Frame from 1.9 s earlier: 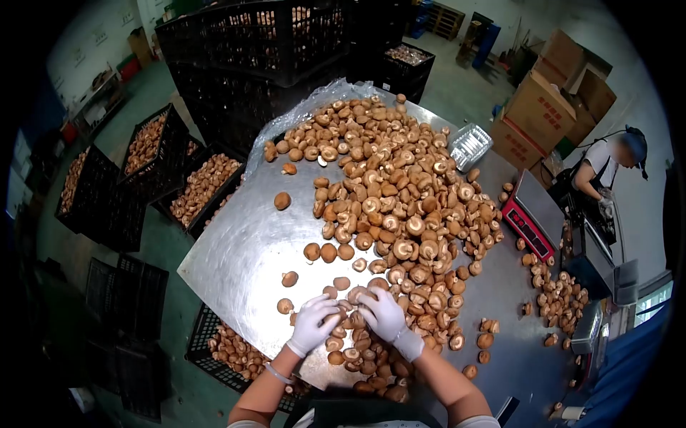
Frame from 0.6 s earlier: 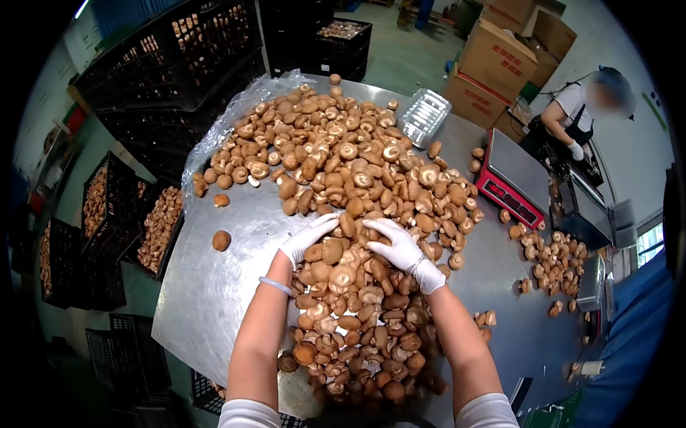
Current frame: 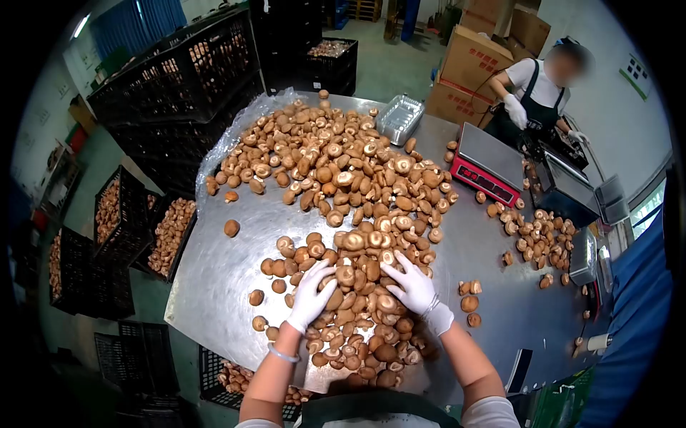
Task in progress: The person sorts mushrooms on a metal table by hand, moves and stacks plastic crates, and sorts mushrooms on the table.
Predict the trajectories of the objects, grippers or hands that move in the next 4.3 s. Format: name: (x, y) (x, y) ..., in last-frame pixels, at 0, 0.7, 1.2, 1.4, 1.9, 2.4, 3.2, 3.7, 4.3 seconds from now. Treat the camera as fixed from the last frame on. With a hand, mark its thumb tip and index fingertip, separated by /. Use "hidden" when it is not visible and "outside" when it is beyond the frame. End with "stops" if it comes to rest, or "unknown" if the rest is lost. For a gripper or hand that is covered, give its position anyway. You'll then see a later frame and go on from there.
pile of brown mushrooms: (359, 280) (354, 299) (352, 297) (355, 285) stops
handful of brown mushrooms: hidden hidden hidden (405, 347) (399, 355) (392, 363) (446, 329) hidden hidden
left hand: (335, 283)/(334, 269) (327, 373)/(318, 357) (321, 364)/(308, 349) (317, 358)/(314, 347) (312, 358)/(306, 345) (341, 356)/(339, 329) (386, 360)/(391, 343) (302, 337)/(295, 325) (308, 355)/(307, 341)
right hand: (391, 287)/(383, 266) (406, 321)/(405, 306) (369, 357)/(366, 331) (416, 344)/(398, 326) (384, 367)/(378, 348) (399, 351)/(380, 344) (458, 314)/(446, 305) (433, 264)/(431, 250) (343, 327)/(329, 315)

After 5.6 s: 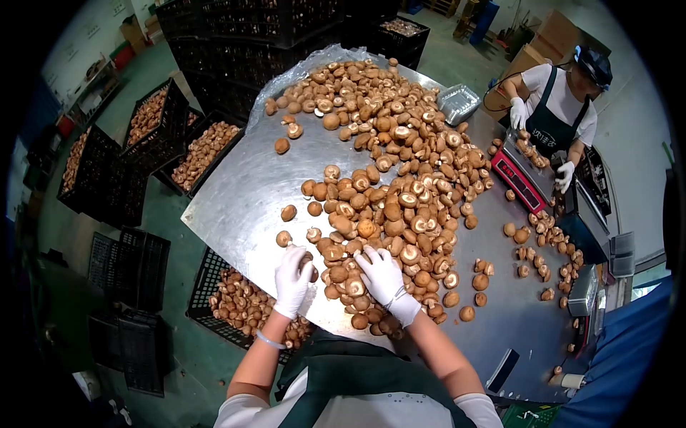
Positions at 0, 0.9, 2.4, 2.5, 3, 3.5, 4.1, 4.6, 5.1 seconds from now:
brown mushroom: (305, 262) (292, 285) hidden hidden hidden hidden hidden hidden hidden
handful of brown mushrooms: hidden hidden (360, 311) (364, 311) (378, 296) (385, 286) (393, 276) (510, 249) hidden
left hand: (310, 265)/(304, 248) (279, 272)/(295, 273) (357, 281)/(368, 268) (354, 279)/(364, 268) (293, 215)/(290, 201) (213, 283)/(205, 274) (371, 281)/(372, 253) (313, 277)/(312, 262) (379, 259)/(383, 239)
right hand: (364, 273)/(360, 254) (386, 281)/(390, 257) (356, 293)/(346, 282) (365, 295)/(354, 283) (394, 286)/(378, 276) (391, 229)/(408, 218) (414, 259)/(384, 256) (527, 253)/(517, 242) (399, 265)/(411, 241)

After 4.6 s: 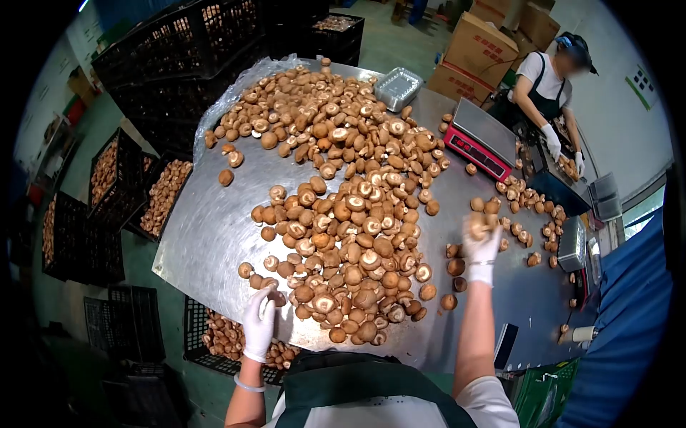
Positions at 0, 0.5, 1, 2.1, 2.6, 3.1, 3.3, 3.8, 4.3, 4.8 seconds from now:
handful of brown mushrooms: hidden hidden hidden (337, 304) (325, 318) (339, 307) (338, 310) (337, 318) hidden hidden
left hand: (275, 305)/(271, 291) (338, 272)/(337, 252) (317, 277)/(321, 268) (328, 305)/(338, 292) (321, 320)/(332, 307) (318, 301)/(340, 300) (313, 310)/(330, 303) (336, 322)/(335, 299) (289, 286)/(285, 279) (256, 296)/(254, 292)
right hand: (499, 228)/(484, 219) (361, 272)/(367, 246) (364, 267)/(368, 250) (365, 273)/(335, 268) (365, 246)/(367, 230) (343, 288)/(338, 277) (297, 327)/(286, 310) (351, 286)/(329, 288) (459, 223)/(448, 216) (303, 290)/(296, 266)

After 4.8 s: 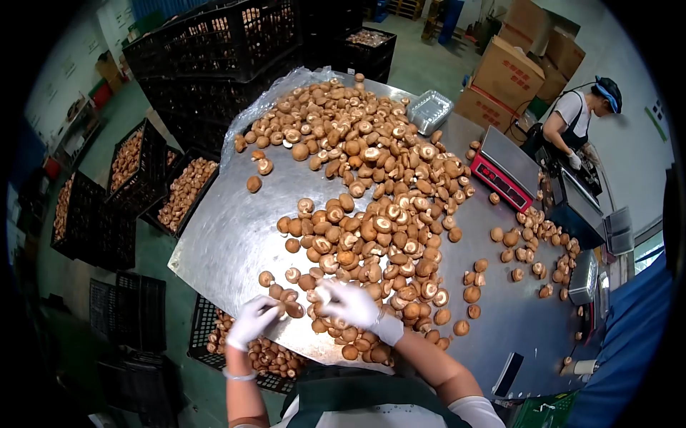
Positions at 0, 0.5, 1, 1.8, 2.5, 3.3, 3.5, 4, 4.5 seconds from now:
pile of brown mushrooms: (373, 246) (364, 257) (366, 245) (377, 235) stops
handful of brown mushrooms: hidden hidden hidden hidden (301, 151) (336, 196) (337, 194) (524, 238) hidden
left hand: (276, 306)/(275, 302) (325, 254)/(314, 232) (304, 256)/(303, 246) (249, 214)/(242, 207) (238, 210)/(235, 203) (239, 207)/(236, 203) (239, 208)/(237, 203) (255, 207)/(252, 203) (305, 241)/(296, 219)
right hand: (325, 305)/(320, 281) (339, 269)/(340, 241) (346, 220)/(351, 194) (317, 180)/(321, 167) (294, 155)/(296, 152) (340, 202)/(341, 187) (333, 204)/(338, 189) (534, 234)/(523, 233) (344, 223)/(340, 210)

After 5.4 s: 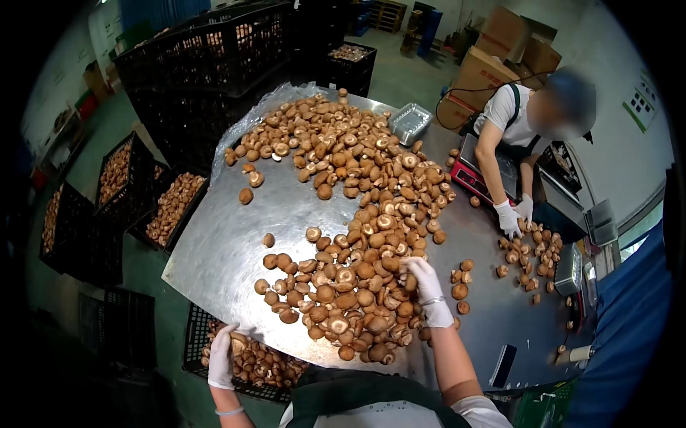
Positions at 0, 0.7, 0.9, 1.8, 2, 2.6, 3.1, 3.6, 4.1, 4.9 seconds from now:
handful of brown mushrooms: hidden (328, 318) (335, 331) hidden hidden hidden hidden hidden hidden hidden
left hand: (225, 332)/(238, 325) (334, 335)/(308, 299) (346, 341)/(335, 306) (328, 302)/(324, 285) (328, 295)/(324, 280) (297, 292)/(311, 288) (257, 325)/(273, 322) (337, 298)/(337, 285) (322, 294)/(321, 283) (335, 295)/(334, 272)
right hand: (412, 260)/(403, 262) (358, 307)/(342, 291) (341, 321)/(327, 306) (390, 279)/(389, 268) (375, 280)/(374, 269) (357, 308)/(353, 287) (407, 275)/(403, 267) (430, 248)/(434, 233) (395, 263)/(395, 257) (365, 257)/(368, 243)

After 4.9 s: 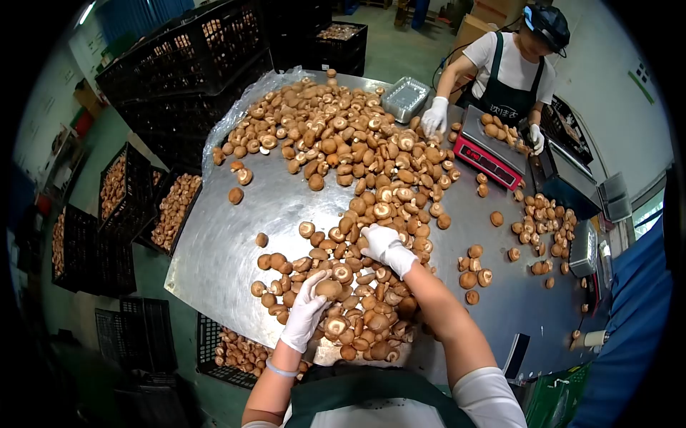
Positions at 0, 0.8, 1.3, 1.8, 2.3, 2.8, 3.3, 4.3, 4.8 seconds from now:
pile of brown mushrooms: (359, 241) (359, 241) (359, 241) (359, 241) (359, 241) (359, 241) (359, 241) (356, 264) (358, 266)
brown mushroom: (328, 289) (445, 255) hidden hidden hidden hidden hidden hidden hidden
left hand: (326, 299)/(325, 273) (309, 319)/(304, 299) (299, 318)/(298, 306) (282, 290)/(274, 282) (217, 326)/(211, 319) (295, 319)/(282, 302) (289, 323)/(265, 307) (340, 359)/(322, 332) (350, 344)/(341, 315)
right hand: (362, 251)/(365, 235) (464, 237)/(450, 240) (407, 262)/(415, 245) (426, 262)/(410, 260) (398, 285)/(384, 294) (332, 345)/(321, 325) (295, 309)/(291, 302) (424, 361)/(435, 326) (358, 340)/(361, 305)

